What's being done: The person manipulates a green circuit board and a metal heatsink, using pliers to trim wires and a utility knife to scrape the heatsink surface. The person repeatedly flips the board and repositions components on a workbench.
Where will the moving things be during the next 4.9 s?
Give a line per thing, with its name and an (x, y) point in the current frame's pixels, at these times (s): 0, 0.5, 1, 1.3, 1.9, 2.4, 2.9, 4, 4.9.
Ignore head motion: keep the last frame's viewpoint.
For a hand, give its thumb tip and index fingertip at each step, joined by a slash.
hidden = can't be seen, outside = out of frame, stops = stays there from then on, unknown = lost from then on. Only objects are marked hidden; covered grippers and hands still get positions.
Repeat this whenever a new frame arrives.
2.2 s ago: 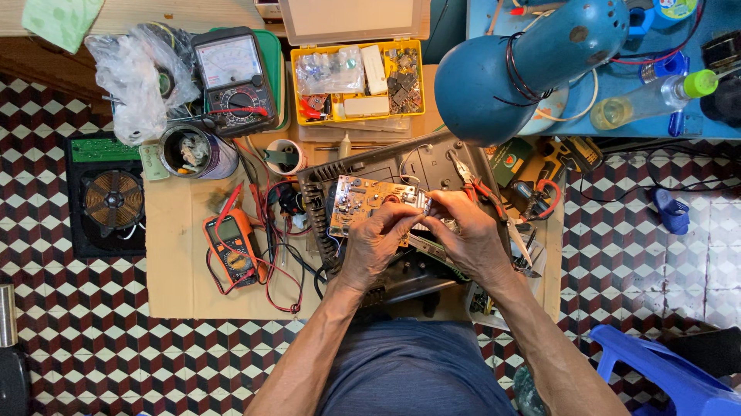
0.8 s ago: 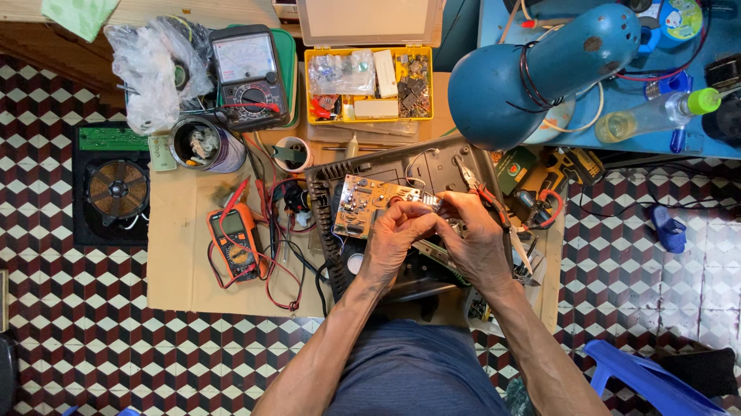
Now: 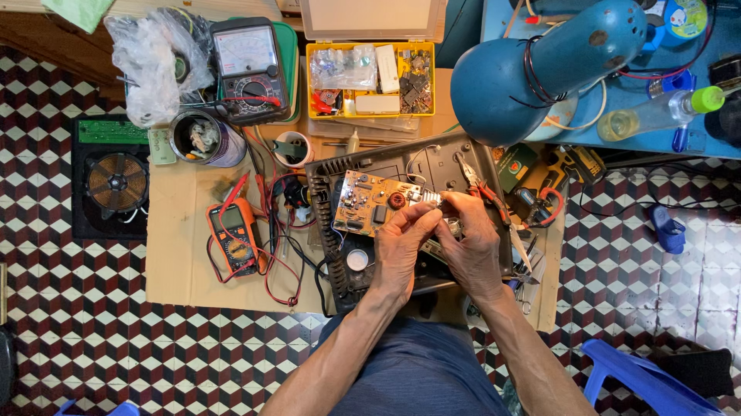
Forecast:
left hand: (430, 218)/(432, 209) (429, 219)/(428, 210) (430, 219)/(430, 213) (425, 218)/(429, 214) (437, 224)/(433, 207) (432, 227)/(429, 204) (432, 228)/(431, 205) (365, 244)/(364, 236) (388, 229)/(384, 225)
right hand: (434, 219)/(447, 194) (434, 218)/(447, 198) (434, 220)/(449, 200) (434, 221)/(446, 202) (433, 226)/(441, 204) (431, 230)/(439, 205) (434, 231)/(441, 206) (423, 222)/(426, 199) (419, 222)/(415, 202)

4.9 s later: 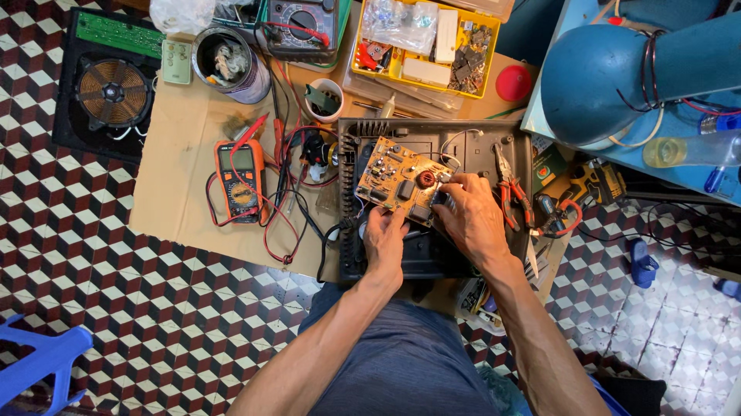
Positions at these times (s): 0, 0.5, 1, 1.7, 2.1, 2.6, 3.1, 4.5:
circuit board with metal heatsink: (405, 181) (408, 177) (412, 177) (415, 176) (417, 175) (416, 176) (417, 175) (423, 176)
left hand: (399, 209)/(395, 204) (404, 216)/(402, 212) (407, 217)/(406, 210) (407, 217)/(408, 212) (408, 218)/(408, 211) (411, 219)/(411, 216) (412, 219)/(411, 212) (417, 220)/(420, 212)
right hand: (437, 210)/(440, 188) (439, 212)/(448, 185) (443, 212)/(450, 190) (443, 210)/(450, 188) (444, 210)/(451, 189) (445, 213)/(449, 198) (451, 230)/(448, 200) (450, 200)/(459, 193)

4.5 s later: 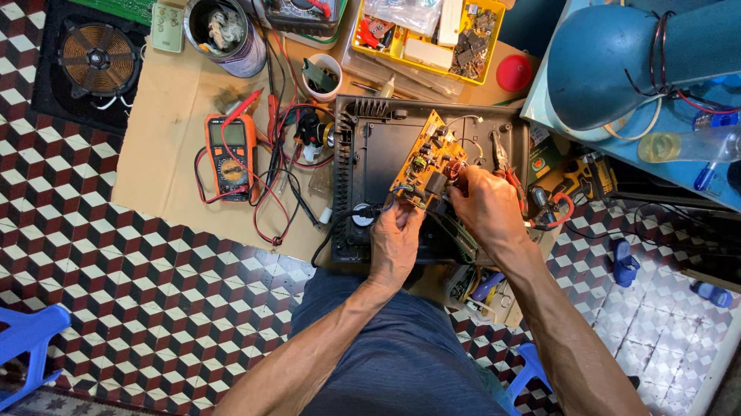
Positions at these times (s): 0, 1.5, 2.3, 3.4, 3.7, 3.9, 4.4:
circuit board with metal heatsink: (428, 163) (423, 160) (413, 157) stops
right hand: (453, 190)/(463, 183) (448, 200)/(452, 186) (445, 196)/(455, 174) stops

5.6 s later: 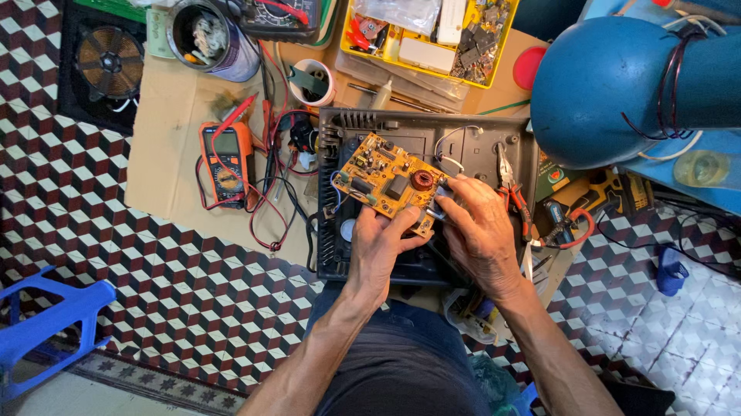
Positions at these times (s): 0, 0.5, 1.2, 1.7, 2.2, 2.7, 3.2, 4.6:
circuit board with metal heatsink: (391, 185) (352, 198) (410, 204) (391, 182) (425, 181) (430, 183) (434, 184) (429, 165)
left hand: (412, 211)/(408, 196) (362, 200)/(392, 204) (397, 222)/(410, 196) (404, 149)/(412, 144) (429, 152)/(430, 136) (437, 156)/(435, 142) (437, 155)/(435, 144) (424, 193)/(455, 165)
right hand: (445, 220)/(442, 195) (441, 226)/(425, 191) (438, 220)/(450, 170) (446, 169)/(463, 140) (455, 159)/(474, 117) (462, 163)/(479, 125) (456, 166)/(488, 127) (437, 259)/(446, 245)

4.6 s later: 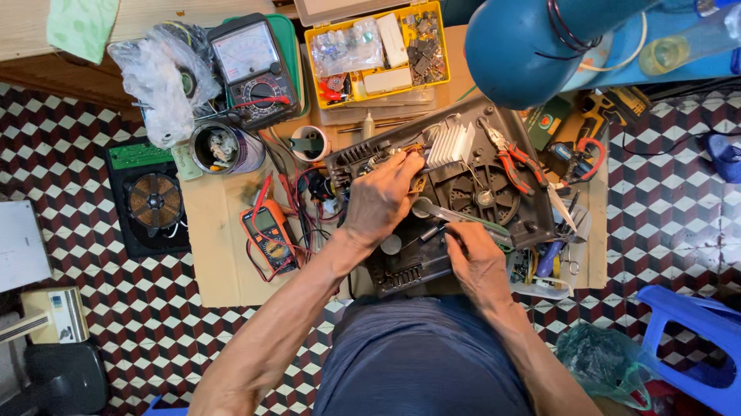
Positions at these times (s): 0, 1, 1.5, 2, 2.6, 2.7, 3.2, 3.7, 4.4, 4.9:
circuit board with metal heatsink: (399, 168) (391, 165) (394, 166) (396, 160) (396, 164) (397, 165) (396, 155) (382, 163) stops
green-handled utility knife: (472, 224) (519, 285) (489, 246) (488, 252) (482, 254) (479, 257) (483, 201) (475, 214) (481, 216) (484, 205)
small jar of white paste: (421, 208) (421, 208) (421, 208) (421, 208) (421, 208) (421, 208) (421, 208) (407, 214) (405, 210) (412, 228)
left hand: (409, 191)/(418, 158) (419, 205)/(428, 165) (405, 202)/(431, 157) (402, 191)/(426, 141) (391, 206)/(411, 157) (389, 206)/(404, 159) (390, 199)/(381, 180) (419, 225)/(383, 205) (424, 214)/(389, 209) (422, 231)/(401, 219)
right hand: (448, 239)/(450, 224) (514, 252)/(490, 234) (488, 257)/(490, 229) (474, 252)/(484, 229) (465, 259)/(477, 244) (462, 265)/(471, 247) (473, 197)/(477, 185) (459, 199)/(456, 186) (477, 170)/(460, 170) (486, 163)/(467, 159)

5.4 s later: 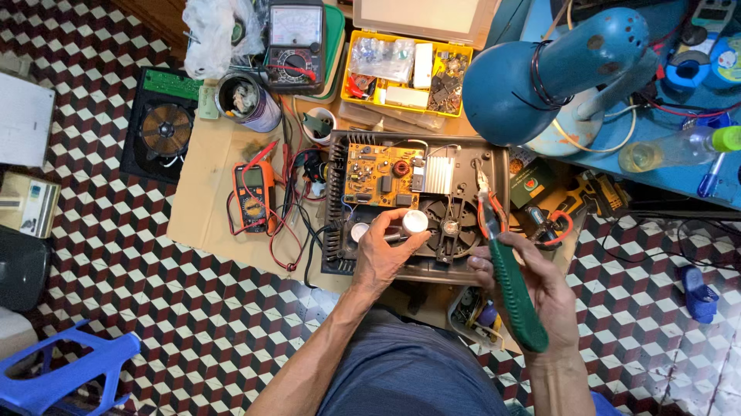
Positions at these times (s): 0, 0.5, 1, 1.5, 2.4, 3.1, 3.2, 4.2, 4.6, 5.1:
green-handled utility knife: (509, 281) (562, 268) (510, 224) (492, 219) (537, 245) (551, 266) (554, 268) (570, 278) stops
small jar of white paste: (415, 222) (429, 221) (421, 217) (419, 215) (383, 252) stops
left hand: (426, 238)/(410, 214) (439, 238)/(423, 210) (424, 230)/(414, 203) (420, 228)/(415, 200) (383, 263)/(376, 240) (410, 195)/(409, 176) (415, 189)/(416, 171) (418, 188)/(420, 172) (416, 189)/(418, 166) (426, 173)/(424, 155)
right hand: (529, 253)/(500, 238) (518, 247)/(501, 232) (462, 222)/(464, 214) (450, 223)/(452, 211) (500, 237)/(495, 223) (520, 253)/(511, 242) (522, 256)/(513, 244) (542, 261)/(532, 250) stops

